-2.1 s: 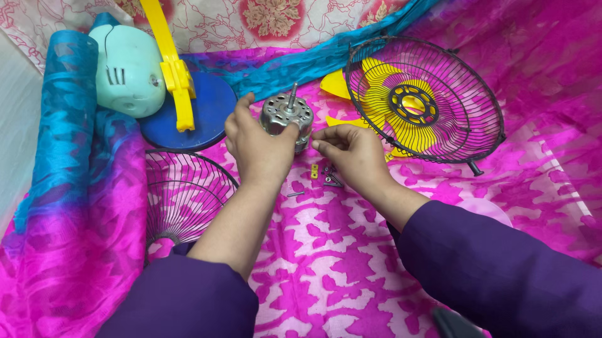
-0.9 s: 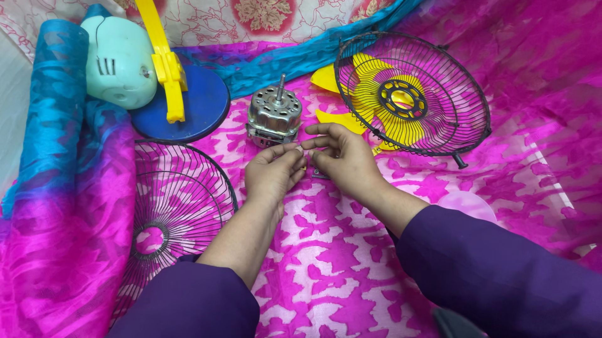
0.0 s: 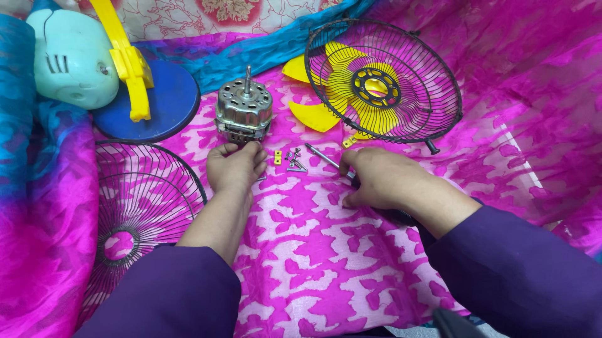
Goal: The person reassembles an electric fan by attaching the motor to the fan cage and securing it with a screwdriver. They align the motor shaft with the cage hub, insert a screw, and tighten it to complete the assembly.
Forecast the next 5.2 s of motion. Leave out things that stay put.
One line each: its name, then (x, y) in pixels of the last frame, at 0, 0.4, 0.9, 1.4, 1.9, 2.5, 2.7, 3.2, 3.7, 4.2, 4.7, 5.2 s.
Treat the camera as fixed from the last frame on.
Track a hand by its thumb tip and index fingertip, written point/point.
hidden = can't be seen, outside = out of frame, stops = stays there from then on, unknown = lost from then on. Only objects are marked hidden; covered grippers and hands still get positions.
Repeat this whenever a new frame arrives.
black-handled screwdriver: (352, 176) (364, 177) (362, 161) (360, 154) (357, 100) (337, 73) (336, 64) (331, 62) (328, 63) (332, 65) (332, 58) (325, 60)
left hand: (256, 144)/(236, 145) (256, 143)/(231, 142) (260, 149)/(228, 144) (259, 151)/(221, 141) (264, 147)/(227, 137) (257, 146)/(220, 137) stops
right hand: (350, 208)/(348, 174) (370, 194)/(369, 164) (363, 177)/(354, 145) (373, 158)/(361, 140) (369, 95)/(392, 46) (347, 56)/(373, 2) (346, 40)/outside (340, 38)/outside (336, 35)/outside (343, 40)/outside (345, 33)/outside (327, 31)/outside

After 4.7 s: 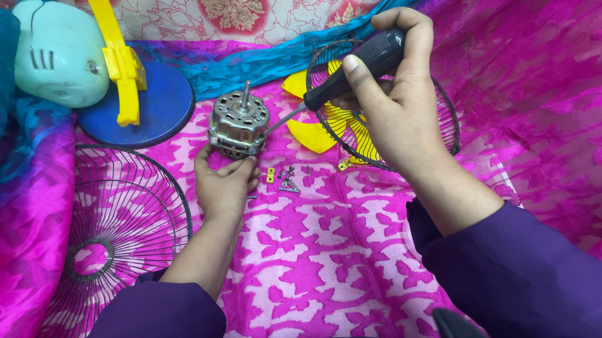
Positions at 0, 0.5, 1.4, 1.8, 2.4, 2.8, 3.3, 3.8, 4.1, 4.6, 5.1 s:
black-handled screwdriver: (337, 84) (329, 85) (282, 59) (295, 72) (288, 69) (293, 83) (279, 81) (268, 76) (273, 83) stops
left hand: (253, 159)/(212, 146) (254, 160)/(213, 146) (258, 161)/(217, 144) (258, 161)/(218, 147) (252, 156)/(221, 148) (252, 157)/(227, 148) (253, 157)/(224, 149) stops
right hand: (351, 62)/(381, 23) (334, 58)/(360, 12) (281, 22)/outside (291, 46)/(304, 11) (312, 30)/outside (293, 48)/(308, 24) (270, 70)/(282, 28) (265, 50)/(274, 8) (269, 58)/(282, 32) (276, 55)/(289, 30) (272, 59)/(286, 26)

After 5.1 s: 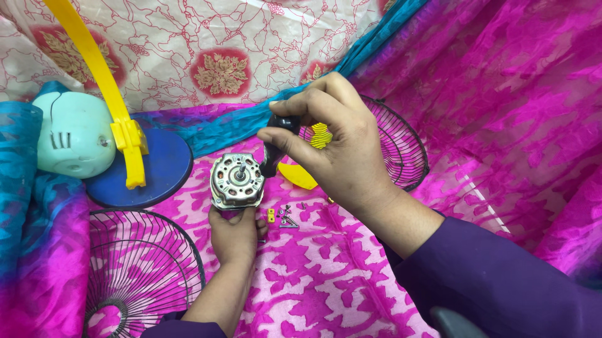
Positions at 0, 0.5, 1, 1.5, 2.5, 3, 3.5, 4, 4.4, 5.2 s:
black-handled screwdriver: (273, 154) (276, 150) (283, 139) (293, 145) (292, 159) (290, 160) (276, 161) (271, 160) (270, 153) (272, 159)
right hand: (270, 136)/(278, 110) (276, 133)/(283, 113) (280, 127)/(297, 91) (297, 133)/(320, 94) (307, 161)/(287, 142) (306, 189)/(296, 150) (285, 178)/(288, 148) (278, 169)/(291, 145) (293, 166)/(278, 135) (289, 176)/(265, 136)

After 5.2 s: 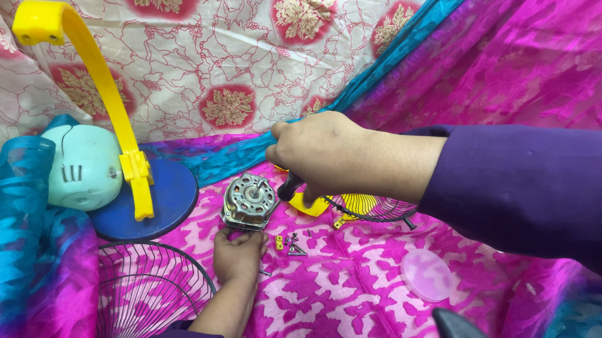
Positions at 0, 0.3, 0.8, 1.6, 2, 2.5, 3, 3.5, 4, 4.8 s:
black-handled screwdriver: (291, 185) (295, 183) (290, 182) (291, 183) (291, 181) (293, 180) (294, 180) (291, 178) (294, 171) (292, 163)
left hand: (260, 232)/(234, 227) (261, 230)/(231, 226) (256, 221)/(236, 226) (262, 215)/(233, 226) (261, 214)/(234, 226) (260, 214)/(234, 224) (260, 215)/(235, 225) (258, 215)/(239, 224) (260, 214)/(237, 224) (274, 212)/(203, 207)
right hand: (307, 201)/(284, 164) (314, 192)/(322, 169) (299, 186)/(305, 164) (304, 180)/(282, 157) (307, 187)/(284, 159) (308, 176)/(292, 154) (306, 181)/(292, 157) (305, 180)/(286, 156) (303, 182)/(280, 150) (295, 152)/(290, 133)

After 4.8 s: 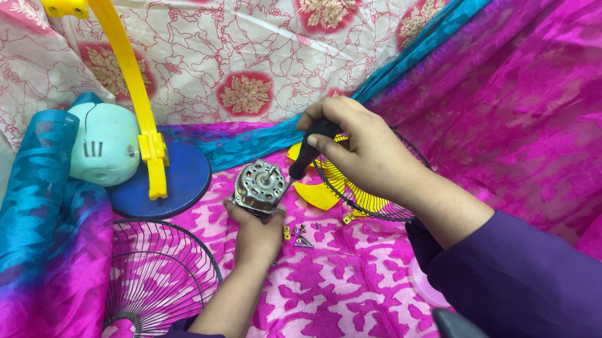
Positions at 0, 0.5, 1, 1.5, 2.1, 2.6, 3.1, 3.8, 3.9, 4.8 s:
black-handled screwdriver: (308, 153) (305, 157) (307, 153) (304, 148) (304, 147) (304, 154) (298, 154) (298, 156) (299, 159) (291, 153)
left hand: (284, 204)/(214, 194) (266, 225)/(258, 171) (265, 223)/(266, 165) (266, 220)/(263, 167) (263, 222)/(265, 166) (279, 205)/(270, 164) (274, 185)/(267, 156) (276, 182)/(279, 168) (276, 182)/(279, 170) (309, 157)/(276, 118)
right hand: (312, 143)/(308, 123) (312, 144)/(310, 131) (317, 142)/(299, 113) (316, 125)/(312, 103) (316, 131)/(309, 97) (302, 132)/(317, 109) (301, 154)/(304, 117) (300, 142)/(284, 114) (302, 145)/(299, 120) (306, 153)/(295, 118)

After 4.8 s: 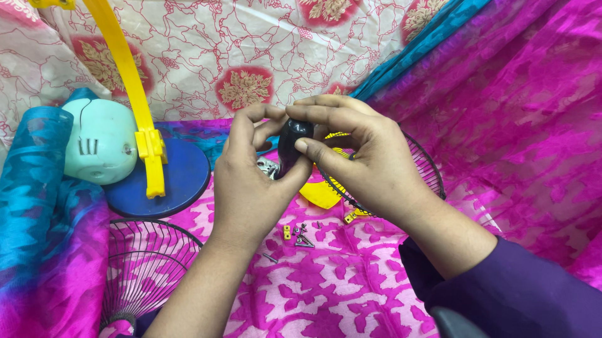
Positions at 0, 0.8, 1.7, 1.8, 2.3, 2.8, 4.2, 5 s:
black-handled screwdriver: (293, 147) (306, 148) (300, 151) (300, 153) (309, 156) (301, 157) (321, 189) (313, 155)
silver metal fan motor: (266, 173) (266, 173) (266, 173) (266, 173) (266, 173) (266, 173) (266, 187) (270, 185)
left hand: (310, 151)/(277, 111) (311, 169)/(292, 122) (302, 171)/(292, 126) (302, 176)/(291, 131) (305, 188)/(293, 142) (296, 180)/(292, 136) (266, 224)/(270, 164) (262, 220)/(271, 164)
right hand: (308, 148)/(296, 111) (306, 154)/(305, 117) (314, 153)/(316, 122) (309, 157)/(313, 124) (304, 163)/(311, 136) (298, 174)/(306, 133) (343, 205)/(333, 168) (314, 160)/(314, 119)

